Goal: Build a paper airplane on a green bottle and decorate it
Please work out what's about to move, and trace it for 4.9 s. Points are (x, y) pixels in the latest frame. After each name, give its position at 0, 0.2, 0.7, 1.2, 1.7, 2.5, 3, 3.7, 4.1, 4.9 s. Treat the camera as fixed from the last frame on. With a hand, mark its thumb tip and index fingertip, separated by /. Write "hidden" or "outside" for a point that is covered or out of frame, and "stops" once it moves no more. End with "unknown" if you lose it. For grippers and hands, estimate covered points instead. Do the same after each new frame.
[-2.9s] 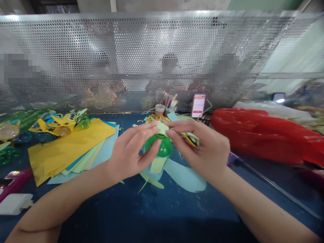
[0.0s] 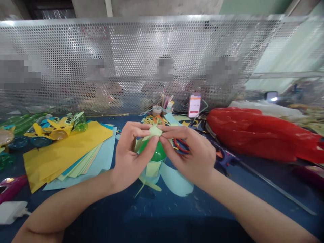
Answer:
green bottle airplane with paper wings: (153, 159) (154, 159) (153, 158) (154, 158) (152, 154) (143, 145) (127, 119) (123, 124) stops
light green paper strip: (154, 132) (155, 132) (154, 131) (155, 132) (154, 131) (193, 117) (180, 135) (153, 158) (162, 148) (157, 165)
green pen: hidden hidden hidden hidden hidden hidden hidden hidden (165, 133) (158, 138)
left hand: (155, 139)/(151, 137) (154, 140)/(151, 138) (154, 139)/(150, 137) (154, 140)/(151, 137) (152, 138)/(150, 131) (139, 123)/(140, 113) (111, 119)/(109, 120) (114, 122)/(111, 118) (154, 163)/(155, 158) (152, 151)/(152, 150)
right hand: (161, 137)/(162, 140) (161, 137)/(161, 138) (162, 136)/(162, 135) (162, 136)/(163, 136) (157, 142)/(160, 134) (191, 112)/(190, 110) (169, 125)/(171, 125) (163, 139)/(166, 141) (169, 135)/(170, 136) (160, 126)/(165, 129)

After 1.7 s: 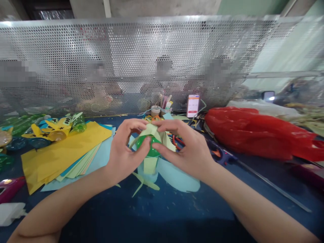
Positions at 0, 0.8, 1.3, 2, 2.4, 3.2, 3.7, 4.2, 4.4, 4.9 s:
green bottle airplane with paper wings: (149, 154) (141, 145) (126, 118) (121, 124) stops
light green paper strip: (152, 131) (190, 116) (178, 134) (152, 158) (160, 148) (155, 164) (155, 164) (155, 164) (155, 163) (159, 162)
green pen: hidden hidden hidden hidden (163, 133) (156, 137) (159, 140) (185, 122) (166, 135) (163, 146)
left hand: (149, 138)/(148, 130) (137, 123)/(138, 113) (110, 119)/(107, 121) (113, 122)/(109, 118) (152, 162)/(154, 158) (150, 150)/(151, 150) (151, 151)/(147, 158) (147, 149)/(145, 157) (152, 163)/(150, 164) (151, 167)/(155, 165)
right hand: (154, 141)/(158, 134) (189, 111)/(187, 110) (168, 125)/(169, 125) (162, 139)/(165, 141) (167, 135)/(168, 136) (159, 125)/(163, 128) (147, 143)/(154, 144) (173, 119)/(180, 124) (158, 134)/(162, 136) (151, 145)/(159, 147)

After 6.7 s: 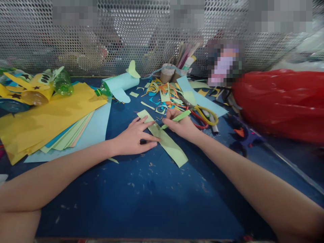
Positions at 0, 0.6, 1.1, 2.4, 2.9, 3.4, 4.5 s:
light green paper strip: (165, 140) (165, 140) (162, 148) (154, 144) stops
green pen: (176, 119) (173, 121) (184, 114) (167, 121) (166, 121) (165, 121) (164, 115)
left hand: (156, 144)/(159, 141) (155, 144)/(159, 141) (154, 144)/(158, 146) (154, 140)/(144, 116) stops
right hand: (161, 120)/(170, 122) (156, 120)/(167, 122) (172, 103)/(174, 113) (157, 119)/(165, 122) (155, 120)/(163, 122) (155, 119)/(163, 122) (154, 114)/(161, 115)

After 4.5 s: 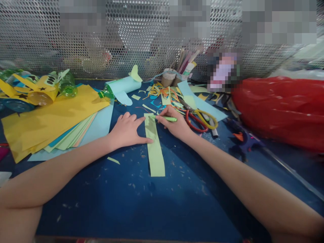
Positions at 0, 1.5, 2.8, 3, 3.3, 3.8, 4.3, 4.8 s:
light green paper strip: (154, 146) (154, 146) (156, 148) (154, 149) (154, 150) (148, 140) (144, 143) (148, 145)
green pen: (165, 118) (172, 120) (178, 112) (180, 111) (179, 112) (180, 109) (180, 111) (181, 112)
left hand: (154, 141)/(145, 117) (153, 141)/(145, 117) (154, 143)/(154, 117) (151, 146)/(164, 141) (153, 142)/(155, 141) (152, 123)/(147, 132) (140, 134)/(150, 130) (148, 144)/(152, 124)
right hand: (155, 117)/(162, 118) (163, 118)/(171, 122) (176, 102)/(178, 110) (178, 101)/(178, 109) (177, 101)/(177, 110) (181, 98)/(176, 105) (175, 102)/(171, 106) (177, 103)/(176, 111)

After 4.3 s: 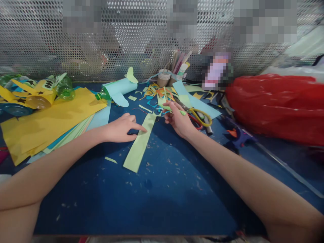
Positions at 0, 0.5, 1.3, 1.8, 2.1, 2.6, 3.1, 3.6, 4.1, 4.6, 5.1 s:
light green paper strip: (141, 142) (144, 144) (150, 145) stops
green pen: (174, 110) (174, 111) (162, 125) (160, 125) (159, 123) (161, 121) (164, 121) (165, 125) (164, 126) (171, 113) (161, 118)
left hand: (136, 134)/(146, 130) (144, 143)/(148, 123) (150, 149)/(145, 121) (150, 149)/(144, 120) (150, 149)/(144, 120) (150, 149)/(144, 120) (150, 149)/(144, 120) (150, 149)/(144, 120) (149, 149)/(145, 120) (135, 118)/(141, 111) (139, 124)/(145, 116)
right hand: (169, 101)/(165, 106) (170, 102)/(170, 110) (152, 124)/(162, 127) (151, 123)/(160, 126) (151, 121)/(160, 124) (152, 119)/(160, 121) (158, 118)/(164, 121) (159, 123)/(165, 125) (158, 125)/(165, 127) (166, 106)/(174, 115) (160, 112)/(166, 117)

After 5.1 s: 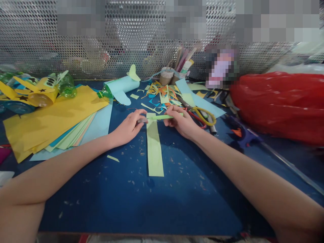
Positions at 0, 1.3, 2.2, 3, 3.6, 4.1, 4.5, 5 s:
light green paper strip: (154, 145) (154, 146) (158, 135) (148, 125) (140, 106) (141, 108) stops
green pen: (165, 117) (205, 97) stops
red and yellow handled scissors: (199, 115) (199, 115) hidden (183, 105) (167, 117) stops
left hand: (142, 122)/(148, 115) (148, 135)/(164, 131) (145, 123)/(146, 123) (152, 113)/(154, 117) (139, 98)/(137, 112) (139, 101)/(136, 115) (140, 101)/(139, 113) (140, 101)/(139, 112)
right hand: (164, 111)/(169, 116) (203, 98)/(198, 94) unknown

